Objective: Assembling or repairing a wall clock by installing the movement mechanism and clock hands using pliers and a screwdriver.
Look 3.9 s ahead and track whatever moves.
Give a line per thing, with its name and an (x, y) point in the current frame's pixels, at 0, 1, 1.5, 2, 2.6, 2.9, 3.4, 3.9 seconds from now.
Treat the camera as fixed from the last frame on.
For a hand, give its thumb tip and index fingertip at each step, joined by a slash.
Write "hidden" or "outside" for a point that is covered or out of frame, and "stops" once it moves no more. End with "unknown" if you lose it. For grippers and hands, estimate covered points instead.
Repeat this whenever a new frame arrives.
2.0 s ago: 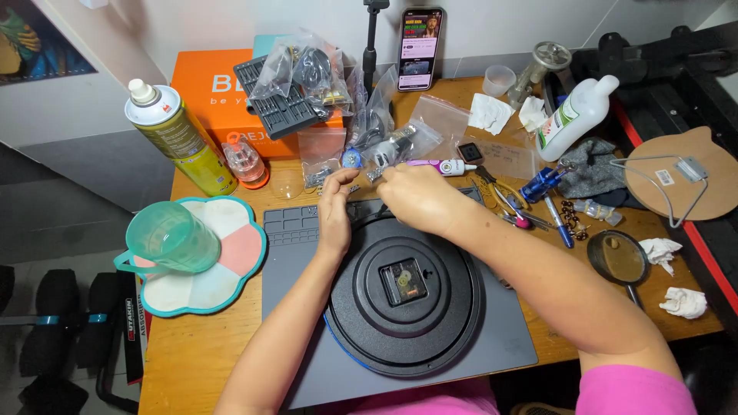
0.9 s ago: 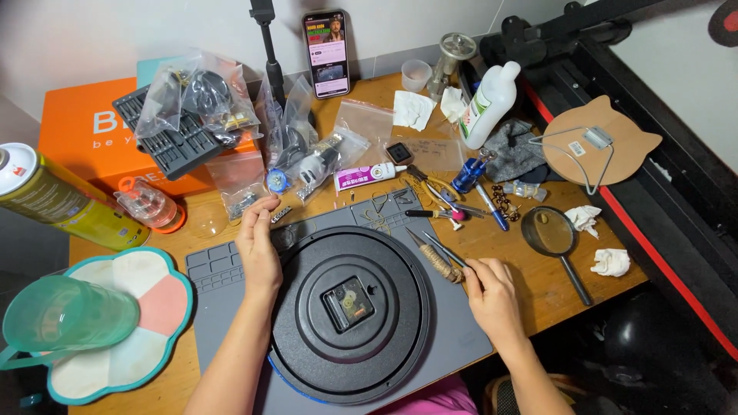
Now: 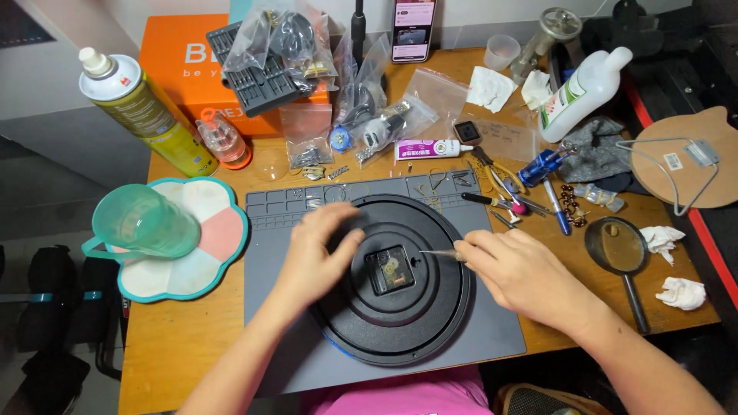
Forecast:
pointed tool with twine-wrapped handle: (459, 256) (444, 274) (445, 275) (443, 274) (445, 275) (442, 274) (447, 278) (497, 269)
left hand: (362, 237)/(361, 211) (417, 312)/(392, 244) (416, 312)/(396, 246) (415, 314)/(395, 249) (316, 255)/(313, 246) (321, 258)/(310, 233) (323, 255)/(311, 234) (319, 252)/(316, 233)
right hand: (474, 260)/(460, 248) (451, 284)/(443, 267) (452, 285)/(443, 263) (452, 285)/(444, 264) (455, 286)/(447, 267) (447, 285)/(440, 264) (453, 288)/(446, 268) (504, 284)/(496, 259)

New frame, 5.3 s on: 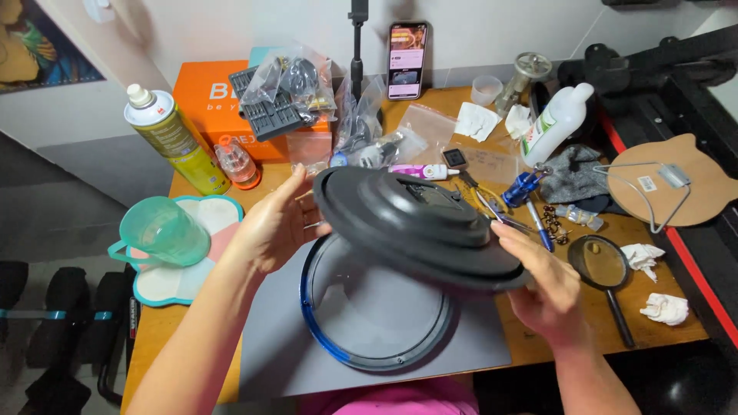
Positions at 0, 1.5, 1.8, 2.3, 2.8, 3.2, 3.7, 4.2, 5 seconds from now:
wall clock body with white dial and black back: (421, 227) (712, 291) (700, 296) (616, 249) (479, 256) (451, 249) (405, 280) (396, 304) (390, 295)
blue clock rim with clear cover: (376, 302) (438, 169) (457, 133) (458, 138) stops
left hand: (302, 169)/(331, 175) (377, 190)/(376, 202) (430, 148)/(412, 157) (426, 152)/(427, 159) (421, 155)/(421, 168) (359, 196)/(374, 200) (331, 315)/(342, 311) (359, 375)/(372, 371) (333, 319)/(332, 316)
right hand: (505, 264)/(495, 240) (662, 359)/(687, 349) (677, 341)/(701, 338) (662, 330)/(668, 290) (542, 310)/(534, 286) (509, 307)/(502, 282) (467, 250)/(454, 241) (365, 234)/(350, 235) (348, 221)/(345, 216)

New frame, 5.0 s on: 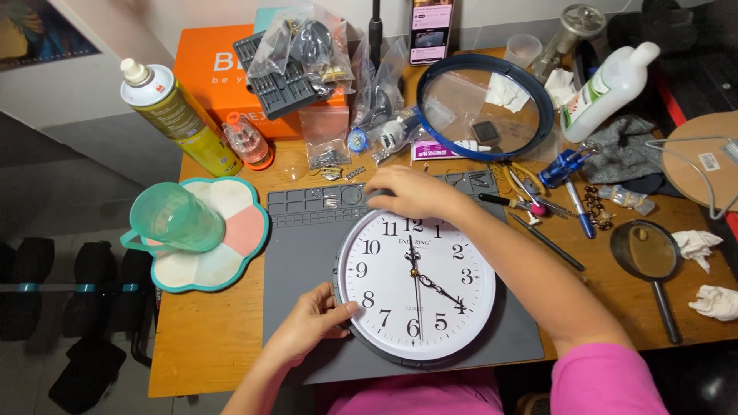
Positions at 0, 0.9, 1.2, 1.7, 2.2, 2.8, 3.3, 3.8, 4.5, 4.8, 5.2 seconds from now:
thin clock second hand: (417, 305) (411, 299) (413, 292) (418, 303) (406, 259) (402, 251) (402, 253) (401, 253) (398, 255) (417, 267) (402, 260)
left hand: (355, 305)/(353, 301) (347, 231)/(349, 237) (347, 227)/(350, 225) (347, 225)/(348, 225) (348, 227)/(348, 226) (348, 226)/(348, 225) (349, 226)/(349, 227) (348, 226)/(349, 228) (347, 227)/(348, 230) (349, 228)/(346, 225) (384, 274)/(381, 268)
right hand: (369, 201)/(365, 196) (412, 270)/(418, 267) (410, 266)/(418, 263) (404, 266)/(416, 263) (409, 263)/(414, 264) (409, 260)/(413, 266) (412, 261)/(414, 266) (414, 262)/(414, 268) (410, 263)/(411, 265) (427, 251)/(425, 251) (422, 265)/(426, 271)

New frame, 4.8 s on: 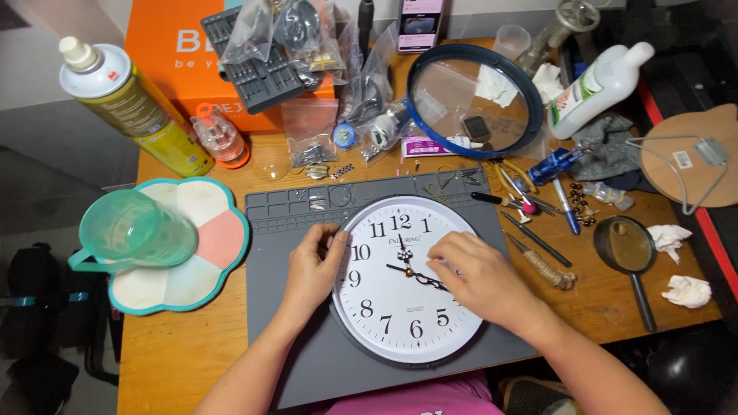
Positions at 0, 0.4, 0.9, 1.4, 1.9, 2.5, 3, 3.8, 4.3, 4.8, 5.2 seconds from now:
thin clock second hand: (422, 278) (400, 268) (393, 269) (397, 271) (389, 258) (504, 259) (502, 251) (497, 237) stops
left hand: (343, 235)/(338, 231) (388, 288)/(383, 280) (459, 384)/(433, 310) (443, 347)/(442, 309) (441, 344)/(442, 311) (452, 366)/(440, 306) (451, 370)/(441, 307) (358, 239)/(342, 215) (349, 241)/(345, 218) stops
right hand: (432, 261)/(429, 261) (419, 270)/(424, 277) (415, 278)/(419, 277) (410, 285)/(420, 278) (406, 278)/(422, 273) (493, 236)/(525, 248) (499, 222)/(514, 235) (457, 253)/(454, 247) (413, 281)/(419, 272) stops

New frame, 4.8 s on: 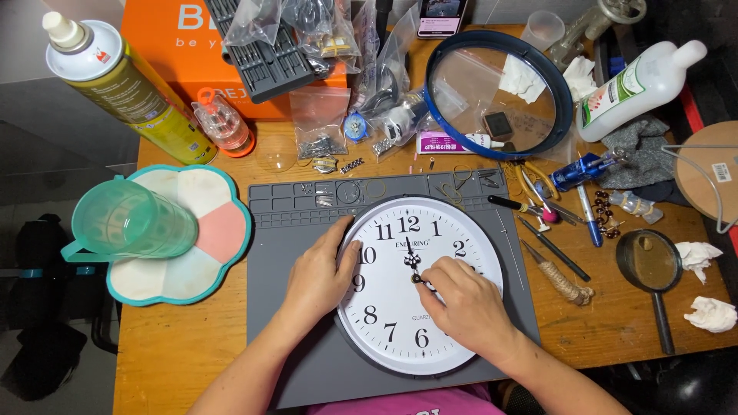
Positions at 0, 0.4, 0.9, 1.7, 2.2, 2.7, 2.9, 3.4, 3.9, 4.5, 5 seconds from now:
long ornate black minute hand: (430, 286) (430, 286) (430, 285) (432, 292) (433, 292) (430, 292) (425, 288) (423, 285) (454, 294) (448, 279) (445, 278)
right hand: (422, 286)/(427, 284) (421, 287)/(425, 280) (421, 286)/(424, 282) (428, 291)/(433, 288) (424, 294)/(430, 283) (421, 290)/(428, 284) (421, 285)/(426, 286) (422, 284)/(423, 282) (457, 277)/(454, 273) (447, 281)/(440, 273) (443, 279)/(437, 279)

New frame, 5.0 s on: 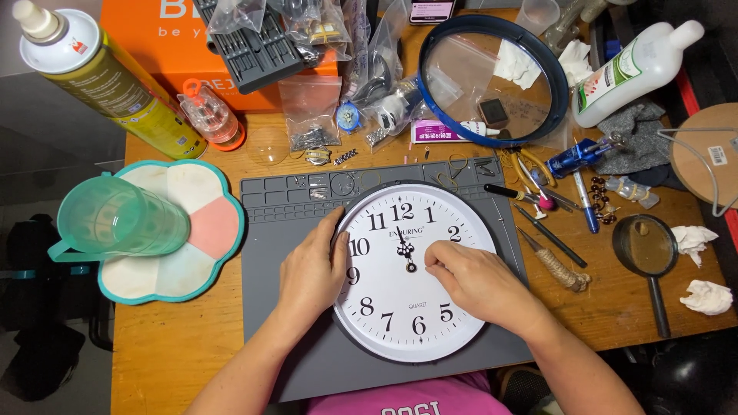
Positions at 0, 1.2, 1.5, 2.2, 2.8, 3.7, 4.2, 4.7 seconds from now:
wall clock body with white dial and black back: (414, 273) (410, 274) (410, 273) (413, 274) (412, 272) (412, 271) (413, 275) (396, 276)
long ornate black minute hand: (439, 266) (528, 251) (512, 243) (500, 234) stops
short ornate black hour hand: (405, 249) (405, 249) (405, 249) (405, 249) (405, 251) (417, 250) (537, 232) (570, 203)
right hand: (437, 267)/(431, 268) (538, 228)/(536, 210) (507, 214)/(500, 205) (406, 284)/(423, 268) (411, 273)/(417, 272) (431, 264)/(432, 268) (558, 249)/(555, 244) (584, 228)/(578, 213)

